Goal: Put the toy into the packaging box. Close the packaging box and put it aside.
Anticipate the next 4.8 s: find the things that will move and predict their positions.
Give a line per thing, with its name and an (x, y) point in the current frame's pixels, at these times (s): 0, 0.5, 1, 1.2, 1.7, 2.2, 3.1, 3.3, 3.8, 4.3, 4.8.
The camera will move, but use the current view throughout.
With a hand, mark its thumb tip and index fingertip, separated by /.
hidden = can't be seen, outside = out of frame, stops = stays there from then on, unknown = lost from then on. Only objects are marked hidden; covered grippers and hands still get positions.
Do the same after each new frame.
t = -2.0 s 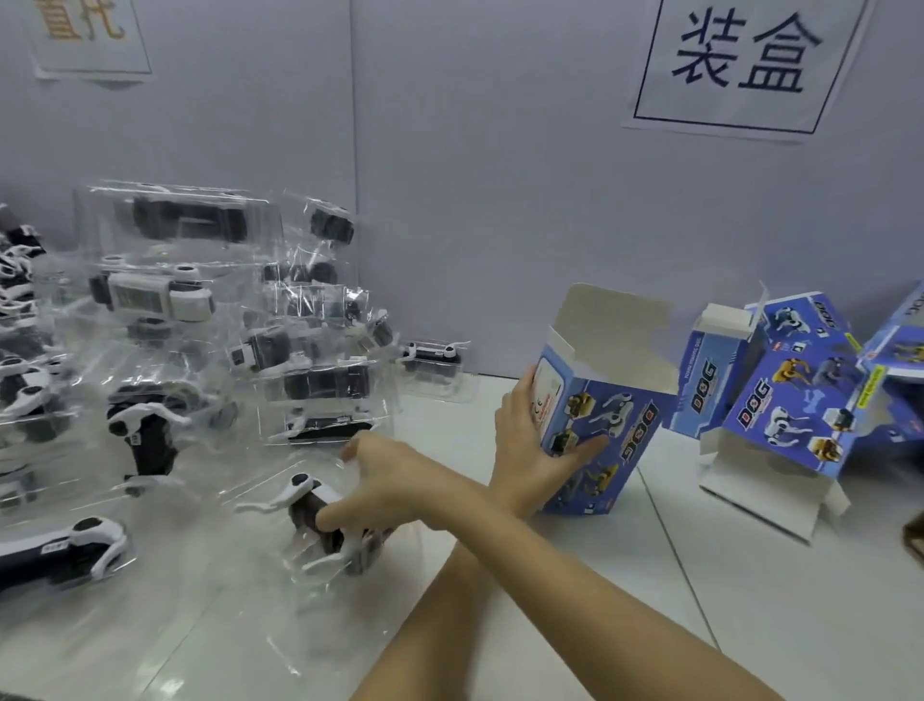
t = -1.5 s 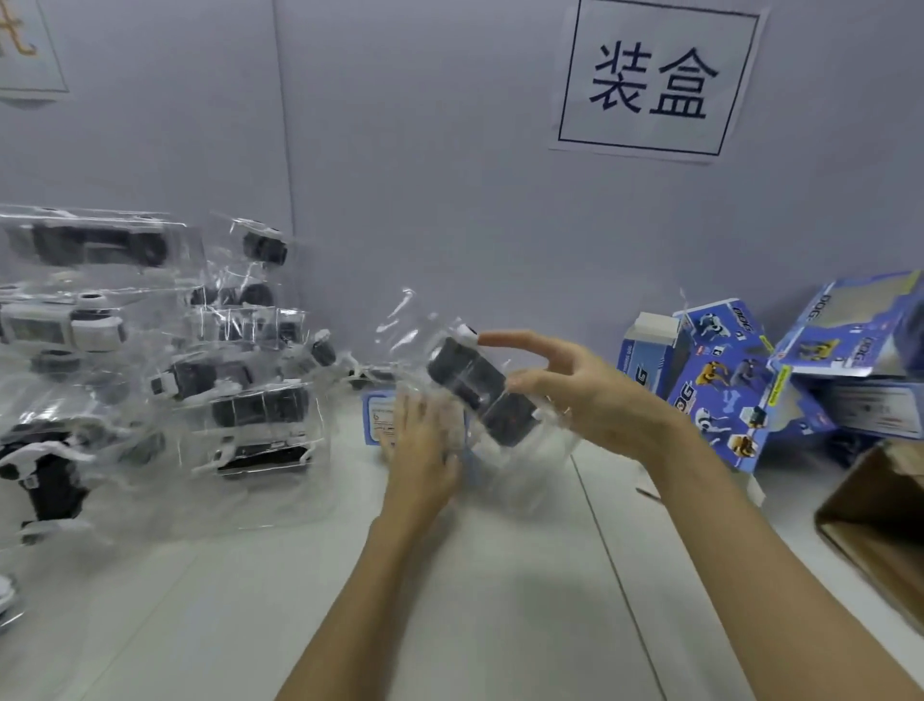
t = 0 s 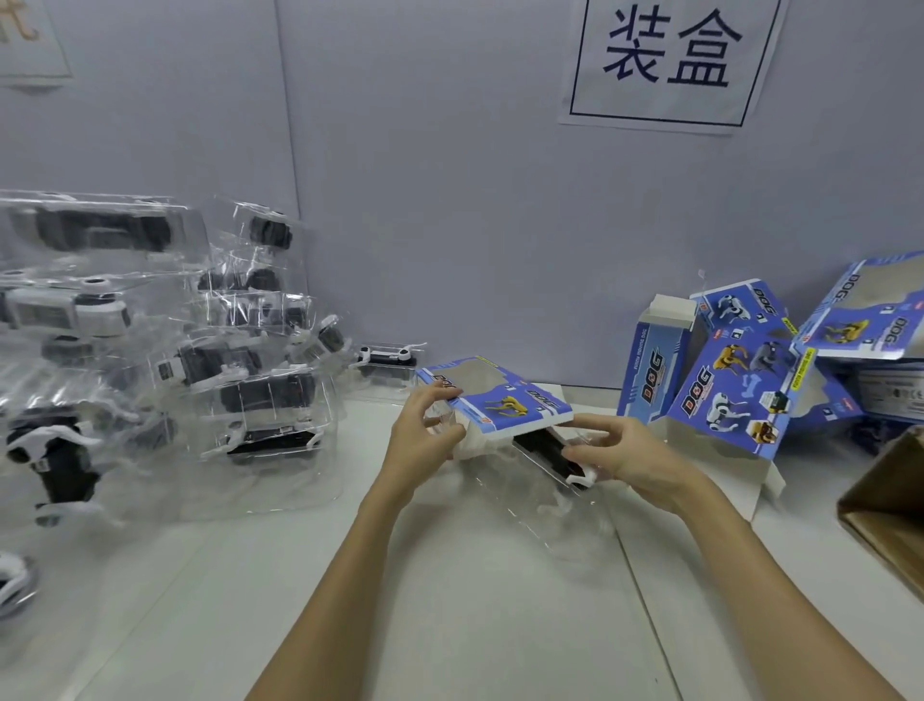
blue DOG packaging box: (488, 408) (490, 411) (519, 434) (540, 427) (535, 425) (531, 442) (533, 440) (530, 438) (532, 437) (505, 405) (501, 418)
toy robot dog in clear tray: (546, 463) (522, 459) (509, 412) (519, 402) (533, 380) hidden hidden hidden hidden hidden hidden
left hand: (455, 427)/(463, 394) (460, 437)/(467, 401) (467, 445)/(490, 414) (492, 436)/(509, 403) (509, 396)/(486, 341) (516, 372)/(525, 368) (489, 376)/(505, 361) (507, 384)/(508, 357) (497, 378)/(493, 345) (558, 454)/(489, 333) (579, 476)/(523, 357)
right hand: (562, 454)/(551, 420) (555, 442)/(550, 406) (538, 487)/(547, 427) (561, 440)/(573, 421) (584, 373)/(576, 351) (570, 391)/(561, 373) (597, 377)/(579, 372) (576, 383)/(577, 369) (576, 386)/(578, 369) (577, 396)/(583, 391) (565, 398)/(573, 348)

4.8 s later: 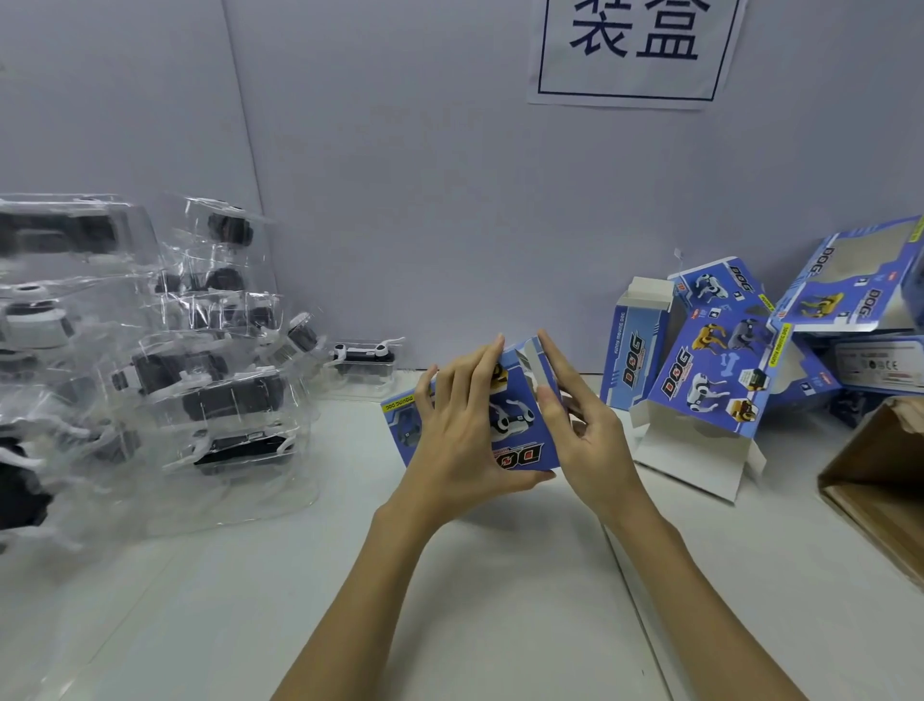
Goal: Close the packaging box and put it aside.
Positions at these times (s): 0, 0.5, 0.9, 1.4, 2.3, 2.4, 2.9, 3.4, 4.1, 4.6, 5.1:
blue DOG packaging box: (476, 412) (478, 415) (477, 414) (470, 411) (465, 405) (464, 405) (456, 399) (455, 400) (469, 412) (511, 412) (484, 399)
left hand: (558, 467)/(496, 347) (561, 465)/(503, 350) (565, 466)/(509, 351) (556, 455)/(497, 348) (541, 438)/(472, 340) (536, 436)/(470, 339) (527, 426)/(457, 334) (530, 426)/(458, 333) (546, 446)/(493, 348) (518, 460)/(474, 371) (458, 375)/(433, 384)
right hand: (541, 388)/(547, 335) (545, 392)/(546, 341) (544, 392)/(546, 343) (533, 392)/(526, 340) (524, 403)/(522, 350) (517, 408)/(521, 350) (513, 411)/(523, 355) (512, 410)/(527, 353) (519, 409)/(537, 349) (585, 390)/(578, 360) (524, 432)/(559, 366)

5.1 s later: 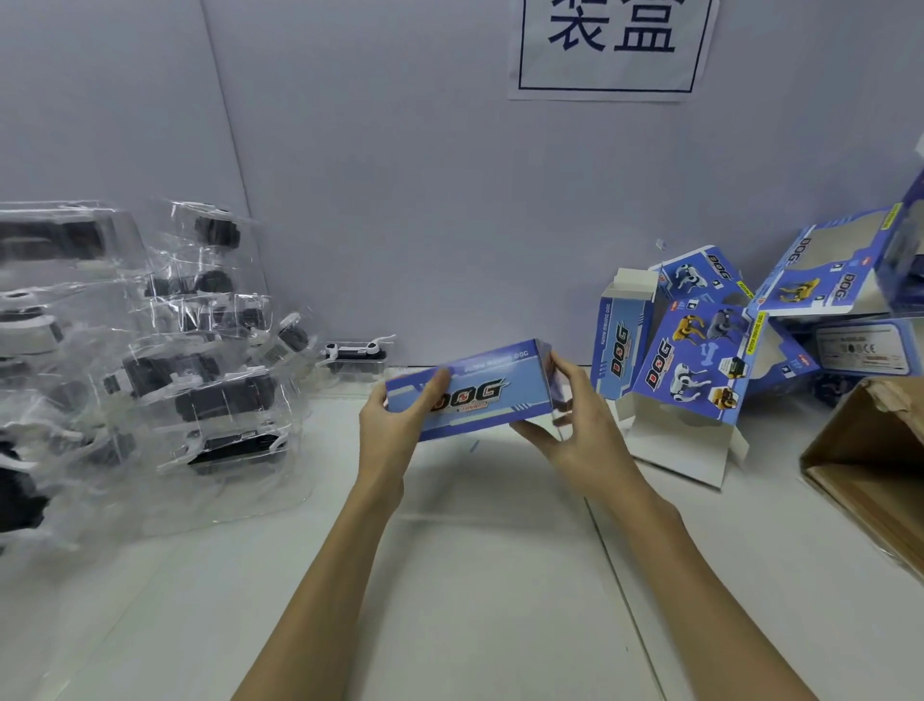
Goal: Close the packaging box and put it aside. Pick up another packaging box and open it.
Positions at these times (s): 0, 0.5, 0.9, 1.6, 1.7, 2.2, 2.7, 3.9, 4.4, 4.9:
blue DOG packaging box: (471, 392) (488, 389) (482, 394) (466, 398) (473, 413) (878, 233) hidden hidden hidden hidden
toy robot dog in clear tray: hidden (488, 386) (482, 387) (463, 392) (471, 401) (871, 239) hidden hidden hidden hidden
blue DOG packaging box: (697, 367) (697, 367) (697, 367) (697, 367) (697, 367) (697, 367) (699, 366) (508, 406) (503, 412) (507, 416)
left hand: (444, 369)/(421, 379) (443, 374)/(433, 368) (431, 375)/(441, 394) (405, 378)/(426, 380) (412, 379)/(434, 395) (393, 373)/(434, 390) (414, 380)/(455, 405) (508, 403)/(453, 337) (504, 402)/(469, 344) (472, 351)/(475, 333)
right hand: (510, 423)/(544, 358) (540, 384)/(541, 369) (538, 385)/(526, 386) (527, 407)/(540, 355) (528, 407)/(551, 365) (756, 307)/(790, 332) (704, 418)/(720, 373) (599, 338)/(578, 326) (533, 377)/(558, 328) (542, 373)/(552, 332)

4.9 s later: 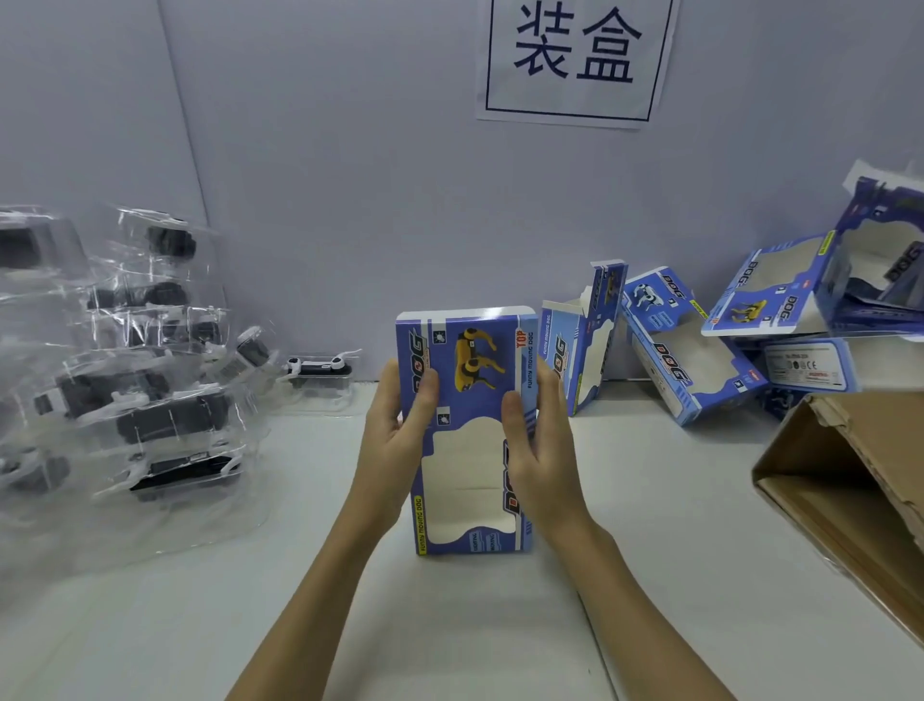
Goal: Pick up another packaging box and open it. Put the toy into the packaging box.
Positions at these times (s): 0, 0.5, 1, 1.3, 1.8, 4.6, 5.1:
blue DOG packaging box: (469, 437) (464, 469) (469, 467) (467, 471) (469, 464) hidden hidden
toy robot dog in clear tray: (173, 418) (173, 418) (173, 418) (173, 418) (173, 418) (206, 409) (240, 397)
left hand: (434, 370)/(438, 352) (441, 404)/(461, 413) (439, 407)/(466, 404) (420, 412)/(445, 366) (438, 391)/(433, 347) unknown
right hand: (506, 391)/(515, 350) (481, 413)/(500, 349) (482, 413)/(504, 389) (537, 382)/(527, 404) (559, 378)/(534, 356) (254, 410)/(242, 380) (292, 383)/(275, 359)

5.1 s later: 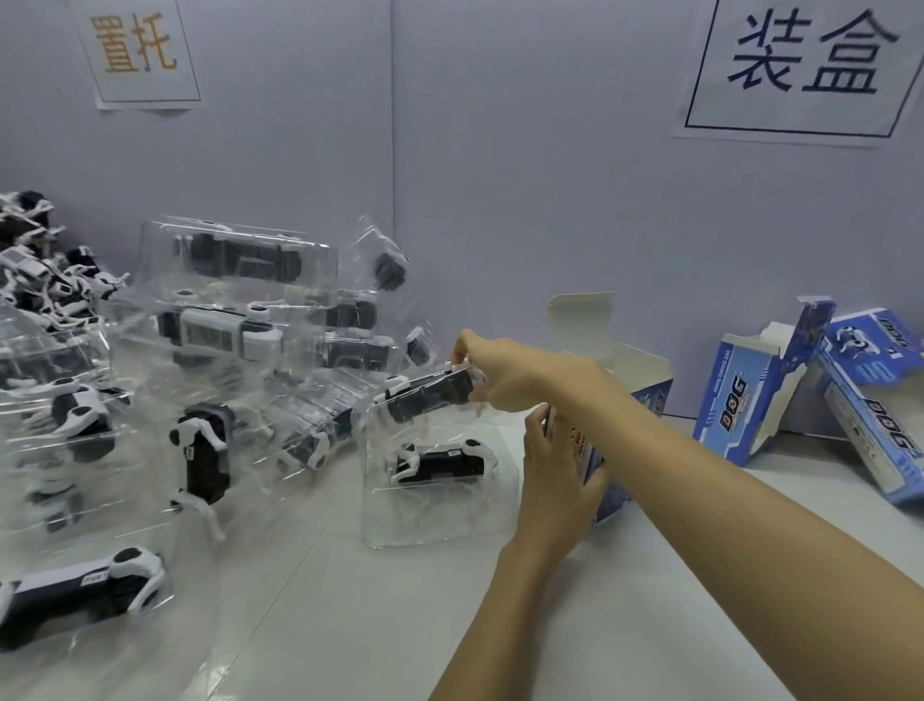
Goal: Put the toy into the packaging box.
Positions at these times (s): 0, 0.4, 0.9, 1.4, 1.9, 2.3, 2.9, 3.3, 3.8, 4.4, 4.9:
blue DOG packaging box: hidden hidden (584, 416) (581, 402) (596, 406) (591, 408) (579, 416) (579, 413) (577, 410) (586, 411) (648, 459)
toy robot dog in clear tray: (430, 395) (473, 299) (641, 205) (679, 306) (710, 329) (691, 321) (723, 350) (682, 352) (678, 353) (665, 370) (655, 384)
right hand: (476, 388)/(462, 363) (514, 317)/(516, 281) (670, 248)/(692, 201) (714, 330)/(716, 294) (752, 327)/(728, 298) (709, 293)/(694, 273) (745, 311)/(728, 306) (703, 311)/(681, 298) (675, 321)/(661, 286) (602, 389)/(596, 382) (684, 384)/(683, 357)

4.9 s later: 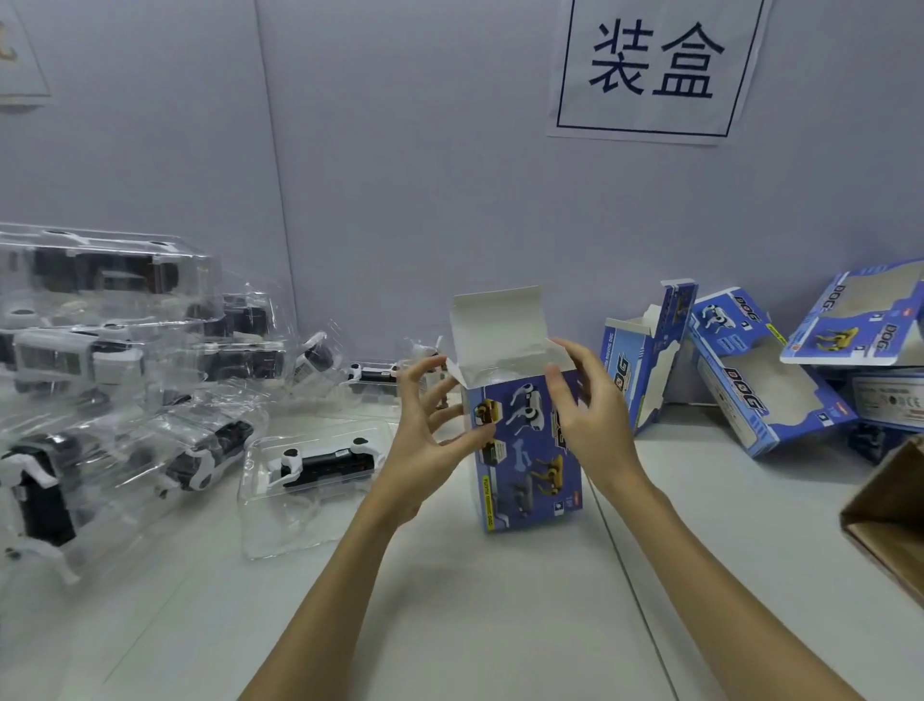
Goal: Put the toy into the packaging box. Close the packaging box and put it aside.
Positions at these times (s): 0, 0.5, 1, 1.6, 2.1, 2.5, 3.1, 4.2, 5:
blue DOG packaging box: (523, 442) (538, 460) (539, 457) (537, 457) (515, 432) (475, 423) (464, 441) (458, 423) (457, 424)
toy robot dog in clear tray: (508, 371) (534, 391) hidden hidden hidden (527, 411) hidden hidden hidden
left hand: (493, 421)/(446, 357) (527, 403)/(516, 397) (518, 390)/(482, 356) (500, 389)/(505, 382) (524, 431)/(475, 362) (531, 466)/(480, 358) (534, 479)/(491, 371) (529, 457)/(499, 375) (529, 458)/(499, 392)
right hand: (550, 368)/(551, 343) (573, 377)/(572, 394) (601, 375)/(569, 364) (572, 391)/(565, 378) (579, 367)/(592, 387) (552, 387)/(546, 340) (535, 412)/(536, 365) (523, 423)/(526, 376) (527, 425)/(524, 379)

